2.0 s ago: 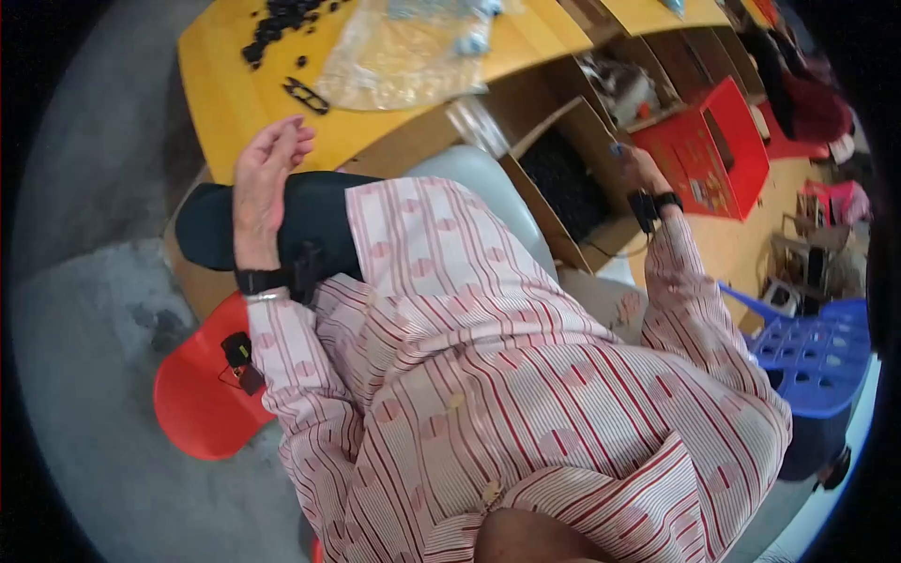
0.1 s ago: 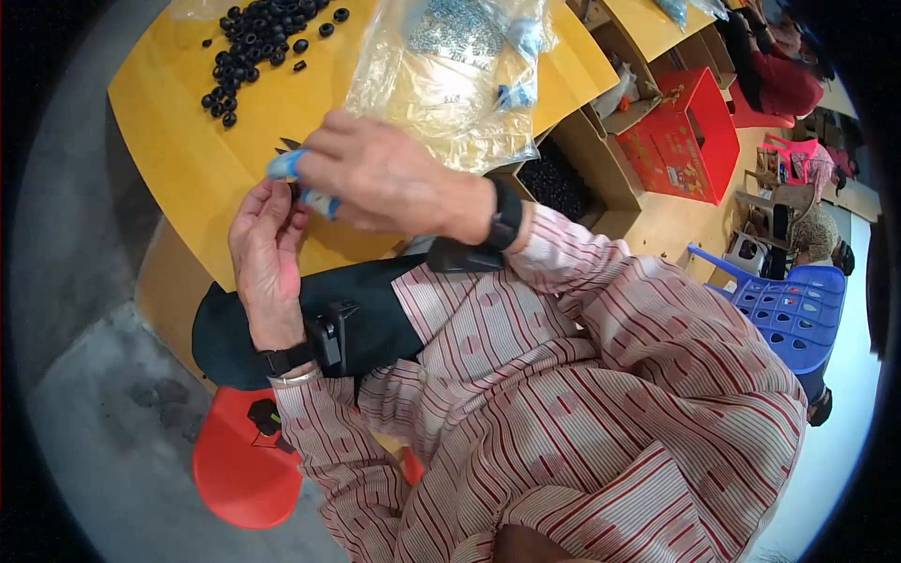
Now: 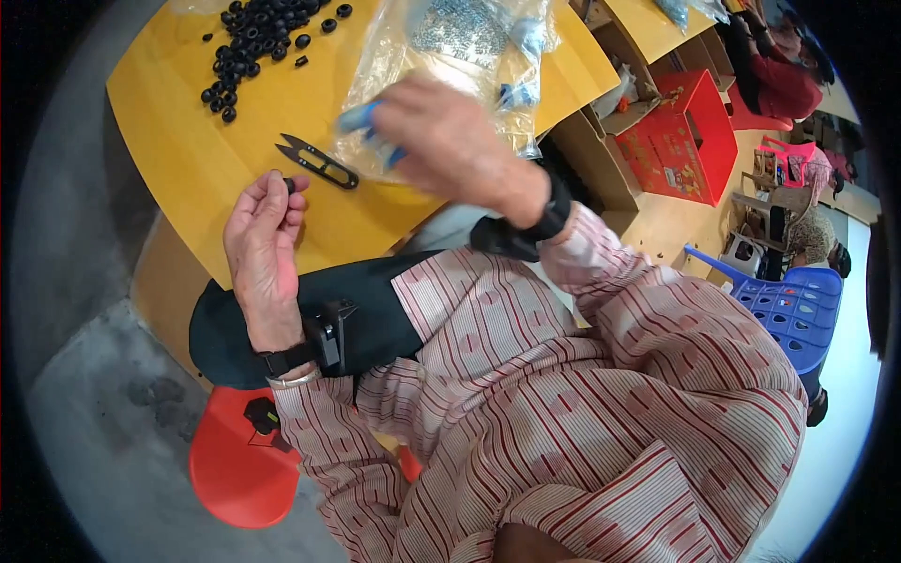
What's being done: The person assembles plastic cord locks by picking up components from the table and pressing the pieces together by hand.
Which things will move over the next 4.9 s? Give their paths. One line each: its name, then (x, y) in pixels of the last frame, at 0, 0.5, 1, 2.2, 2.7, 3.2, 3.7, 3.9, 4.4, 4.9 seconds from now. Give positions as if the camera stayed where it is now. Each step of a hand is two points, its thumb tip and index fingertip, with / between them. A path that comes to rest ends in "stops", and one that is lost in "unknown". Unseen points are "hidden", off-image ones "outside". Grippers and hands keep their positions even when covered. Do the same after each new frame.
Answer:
round black cord lock body: (287, 186) (270, 204) (281, 210) (289, 201) (285, 197) (276, 196) (276, 192) (272, 191) (245, 191) (230, 201)
small black cord lock plunger: (301, 62) (301, 62) (301, 62) (301, 62) (301, 62) (301, 62) hidden hidden hidden (243, 204)
tiny metal spring: hidden hidden hidden (291, 198) (284, 195) (276, 192) (277, 187) (275, 186) hidden hidden
left hand: (278, 185)/(280, 174) (269, 216)/(261, 188) (283, 223)/(276, 188) (281, 212)/(285, 179) (285, 206)/(284, 179) (278, 200)/(279, 181) (275, 199)/(278, 177) (274, 195)/(276, 177) (251, 193)/(247, 180) (233, 204)/(225, 189)
right hand: (391, 150)/(365, 125) (476, 119)/(452, 95) (464, 106)/(447, 77) (303, 202)/(242, 169) (353, 186)/(315, 181) (343, 145)/(310, 124) (314, 65)/(312, 50) (312, 63)/(313, 49) (287, 133)/(281, 111) (285, 198)/(269, 181)

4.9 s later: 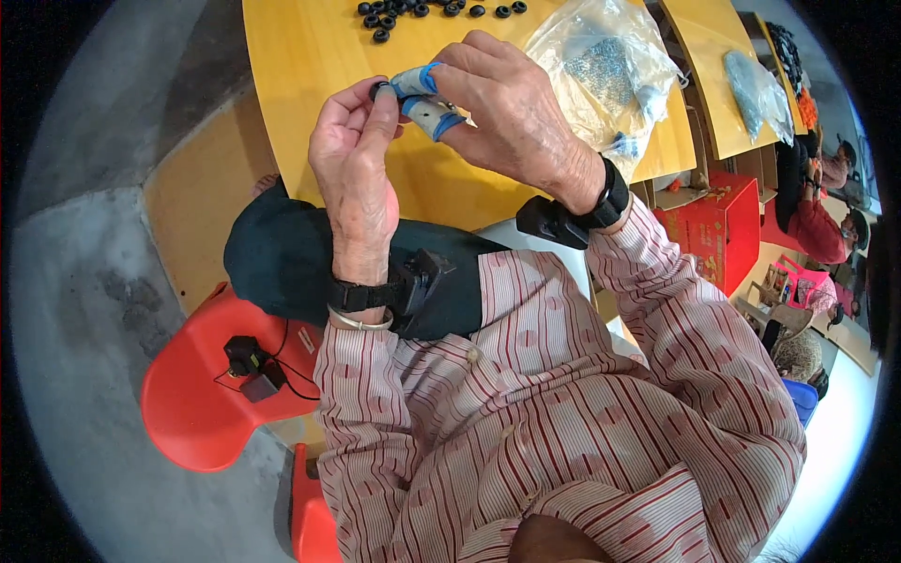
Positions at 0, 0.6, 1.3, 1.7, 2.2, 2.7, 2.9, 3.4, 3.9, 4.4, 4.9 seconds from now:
round black cord lock body: (381, 91) (372, 92) (371, 90) (374, 91) (371, 92) (372, 91) (369, 92) (378, 92) (378, 94) (395, 88) (429, 98)
small black cord lock plunger: (400, 99) (397, 103) (395, 111) (401, 110) (399, 109) (398, 109) (398, 110) (405, 110) (402, 112) (420, 102) (459, 91)
left hand: (388, 94)/(378, 79) (375, 93)/(372, 81) (376, 89)/(370, 81) (379, 90)/(375, 81) (380, 89)/(367, 82) (384, 90)/(372, 83) (378, 89)/(367, 83) (390, 94)/(374, 82) (387, 99)/(374, 85) (396, 95)/(390, 77) (435, 112)/(426, 85)
right hand: (441, 118)/(440, 93) (435, 120)/(437, 86) (431, 122)/(436, 96) (431, 127)/(436, 95) (433, 131)/(435, 103) (434, 126)/(429, 98) (437, 136)/(439, 108) (433, 136)/(439, 111) (436, 132)/(445, 111) (448, 114)/(447, 93) (483, 97)/(480, 68)

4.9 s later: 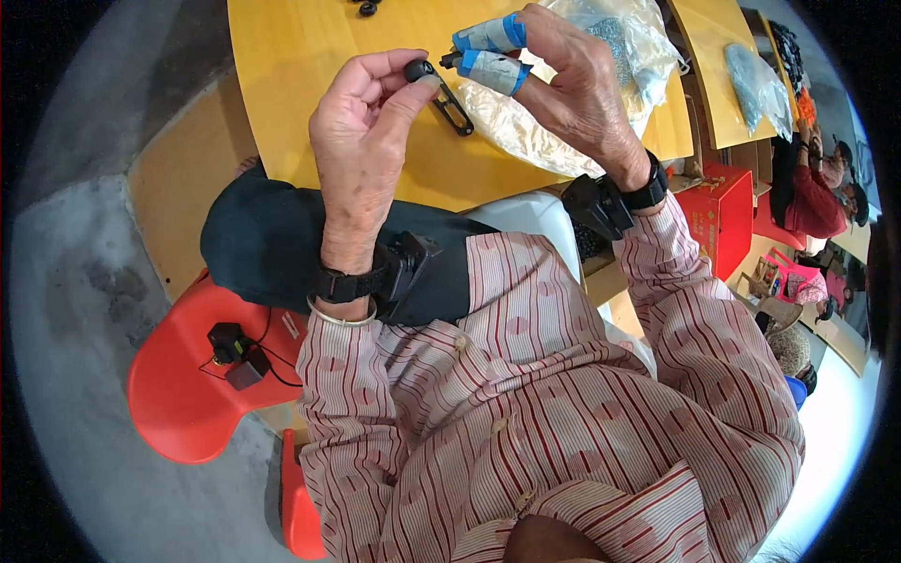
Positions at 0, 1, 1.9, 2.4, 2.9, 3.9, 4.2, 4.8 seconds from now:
round black cord lock body: (418, 70) (424, 75) (424, 89) (425, 98) stops
small black cord lock plunger: (450, 61) (443, 72) (435, 81) hidden hidden hidden (438, 84) (434, 88)
left hand: (424, 85)/(415, 57) (428, 89)/(422, 61) (439, 97)/(432, 85) (432, 101)/(427, 90) (420, 96)/(422, 91) (422, 90)/(429, 88) (398, 80)/(424, 83) (407, 90)/(426, 93)
right hand: (476, 69)/(474, 39) (477, 77)/(476, 51) (472, 80)/(483, 63) (469, 92)/(477, 75) (478, 100)/(468, 75) (456, 119)/(447, 77) (454, 119)/(455, 68) (446, 94)/(446, 74)

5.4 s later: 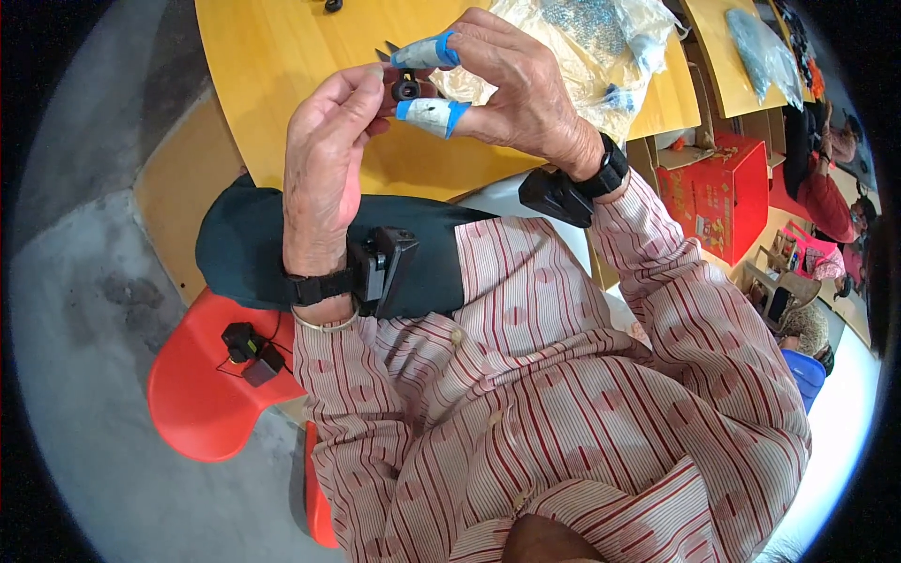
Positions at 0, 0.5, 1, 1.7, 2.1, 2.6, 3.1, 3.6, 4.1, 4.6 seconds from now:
small black cord lock plunger: (407, 75) (403, 76) (429, 59) (459, 42) (499, 35) (519, 55) (525, 63) stops
round black cord lock body: hidden hidden hidden outside outside outside outside outside (419, 40) (390, 96)
left hand: (365, 71)/(392, 70) (398, 89)/(386, 43) (434, 115)/(413, 57) (309, 78)/(326, 80) (356, 81)/(365, 85) (374, 88)/(379, 96) (382, 87)/(387, 96) (377, 91)/(382, 97) (367, 80)/(378, 85) (371, 87)/(371, 73)
right hand: (422, 105)/(416, 65) (417, 115)/(431, 70) (428, 126)/(435, 87) (476, 47)/(473, 33) (513, 46)/(517, 32) (533, 59)/(544, 57) (568, 24)/(569, 3) outside (432, 44)/(417, 5) (416, 115)/(398, 77)

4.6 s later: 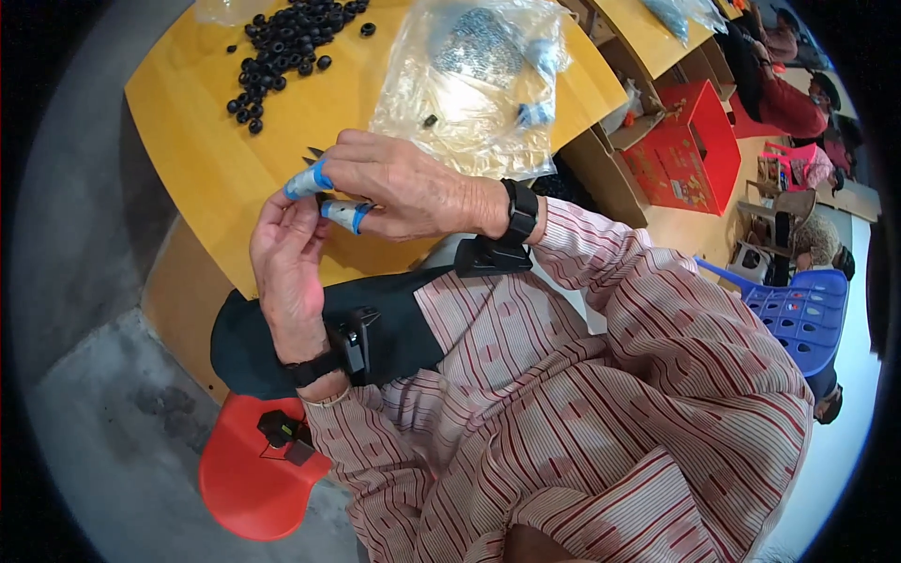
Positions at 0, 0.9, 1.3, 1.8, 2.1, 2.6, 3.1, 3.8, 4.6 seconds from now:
round black cord lock body: (321, 200) (315, 204) (306, 209) (312, 202) (304, 202) (299, 193) (306, 190) (339, 190) (332, 193)
left hand: (302, 199)/(301, 183) (298, 198)/(309, 191) (291, 202)/(302, 196) (298, 194)/(309, 188) (287, 195)/(302, 186) (266, 201)/(298, 179) (281, 202)/(303, 178) (339, 200)/(333, 176) (327, 209)/(326, 184)
right hand: (344, 212)/(316, 188) (498, 86)/(487, 65) (492, 53)/(486, 19) (508, 88)/(494, 69) (488, 87)/(467, 70) (465, 90)/(449, 59) (351, 178)/(304, 131) (374, 181)/(354, 156) (421, 136)/(404, 105)

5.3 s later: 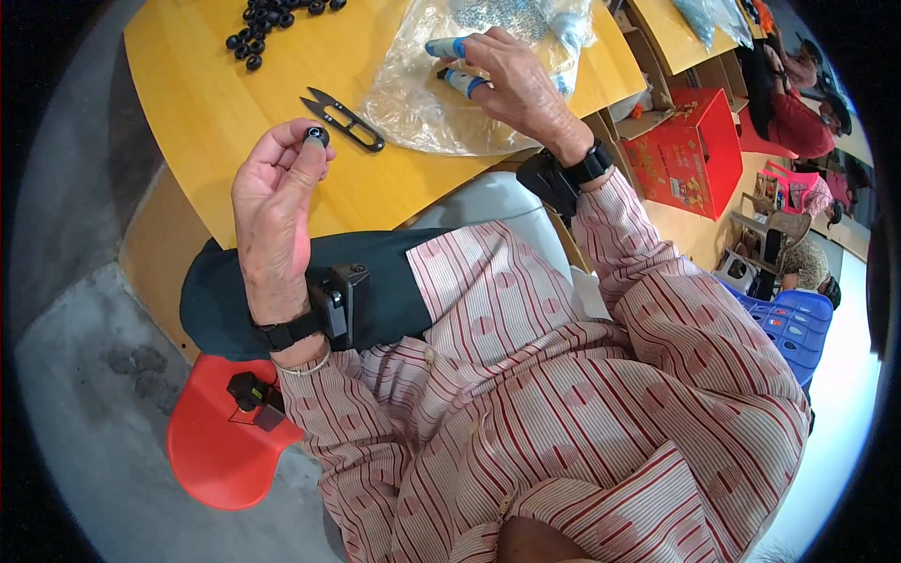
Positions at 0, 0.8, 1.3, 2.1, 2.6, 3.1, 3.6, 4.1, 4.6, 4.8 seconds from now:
small black cord lock plunger: (442, 73) (359, 103) (286, 140) (290, 139) (292, 138) (292, 143) (315, 122) stops
round black cord lock body: (317, 137) (301, 122) (270, 124) (274, 123) (275, 122) (275, 126) (297, 125) (319, 124) (329, 121) (328, 121)
tiny metal spring: (315, 132) (300, 116) (267, 119) (272, 117) (273, 117) (273, 120) (298, 120) (323, 119) hidden hidden
left hand: (314, 145)/(313, 125) (305, 129)/(300, 109) (272, 130)/(270, 113) (278, 130)/(267, 111) (279, 131)/(269, 113) (286, 135)/(271, 117) (306, 136)/(294, 112) (333, 137)/(316, 112) (341, 130)/(324, 116) (338, 130)/(321, 116)
right hand: (474, 80)/(456, 61) (353, 136)/(265, 81) (327, 140)/(285, 69) (338, 143)/(339, 113) (347, 133)/(345, 109) (346, 142)/(339, 116) (357, 115)/(344, 85) (359, 116)/(342, 84) (360, 119)/(347, 86) (361, 122)/(353, 85)

